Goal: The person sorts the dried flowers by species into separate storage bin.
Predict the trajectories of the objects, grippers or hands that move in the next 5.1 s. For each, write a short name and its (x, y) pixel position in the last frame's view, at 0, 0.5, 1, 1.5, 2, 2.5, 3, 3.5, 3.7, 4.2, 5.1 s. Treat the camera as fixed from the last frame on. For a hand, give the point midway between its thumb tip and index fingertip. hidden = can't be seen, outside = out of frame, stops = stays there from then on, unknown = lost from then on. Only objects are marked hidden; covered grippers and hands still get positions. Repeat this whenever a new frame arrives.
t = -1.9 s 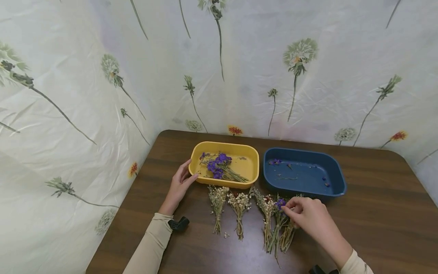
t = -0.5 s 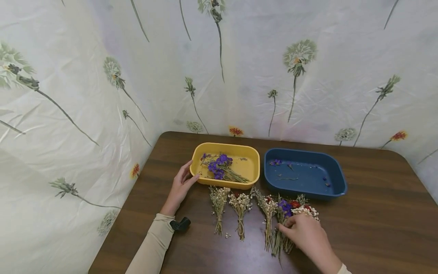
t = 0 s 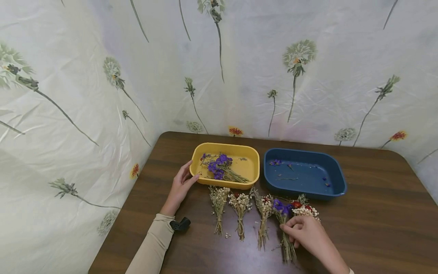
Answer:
purple dried flower bunch: (283, 220) (282, 218) (278, 217) (273, 206) (264, 192) (259, 178) (249, 167) (239, 162) (237, 162) (231, 163) (226, 164)
right hand: (289, 226) (288, 225) (285, 221) (281, 209) (274, 195) (269, 182) (258, 171) (249, 166) (246, 166) (241, 164) (237, 169)

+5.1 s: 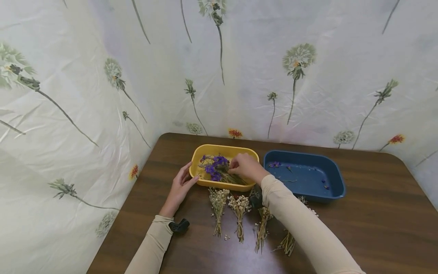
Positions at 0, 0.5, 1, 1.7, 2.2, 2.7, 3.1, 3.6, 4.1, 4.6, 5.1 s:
purple dried flower bunch: hidden hidden hidden hidden (293, 212) (293, 212) (293, 212) (294, 217) (296, 218) (303, 218) (299, 216)
right hand: (237, 171) (243, 168) (248, 165) (268, 177) (298, 189) (322, 207) (316, 225) (306, 222) (302, 221) (305, 219) (305, 216)

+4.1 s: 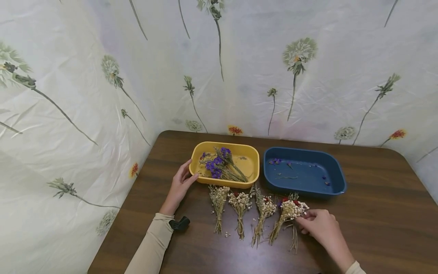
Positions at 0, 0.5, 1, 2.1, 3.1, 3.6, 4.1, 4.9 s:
purple dried flower bunch: (296, 215) (304, 214) (300, 213) (284, 192) (244, 163) (231, 161) (228, 162) (226, 163)
right hand: (303, 217) (306, 215) (306, 212) (293, 192) (253, 164) (239, 164) (237, 166) (237, 168)

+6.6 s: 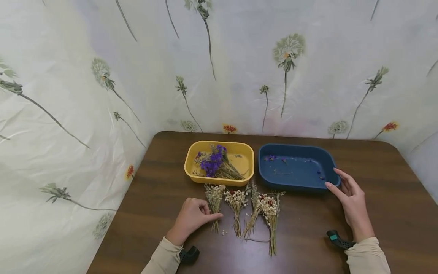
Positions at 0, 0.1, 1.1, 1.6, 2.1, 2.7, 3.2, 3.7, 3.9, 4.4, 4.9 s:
white dried flower bunch: (214, 203) (214, 203) (212, 201) (214, 201) (217, 202) (218, 203) (217, 201) (219, 201) (224, 201) (238, 197) (250, 181)
left hand: (224, 214) (224, 214) (213, 203) (219, 207) (220, 208) (220, 210) (218, 209) (220, 210) (223, 209) (236, 204) (249, 190)

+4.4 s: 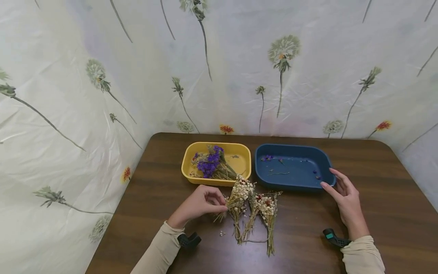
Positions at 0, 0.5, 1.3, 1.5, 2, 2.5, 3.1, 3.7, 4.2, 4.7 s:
white dried flower bunch: (235, 197) (248, 181) (271, 162) (276, 161) (282, 161) (281, 162) (295, 178) stops
left hand: (234, 205) (246, 190) (270, 171) (275, 168) (283, 167) (283, 169) (285, 167) (269, 166) (251, 183) (242, 208)

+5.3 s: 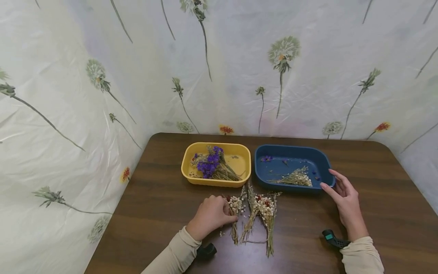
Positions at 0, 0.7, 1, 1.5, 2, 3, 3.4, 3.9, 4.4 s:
white and red dried flower bunch: (235, 212) (230, 210) (231, 209) (229, 206) (231, 204) (236, 193) (243, 186) (253, 180) (266, 170)
left hand: (240, 216) (233, 213) (232, 211) (231, 208) (231, 206) (239, 196) (247, 191) (255, 184) (267, 175)

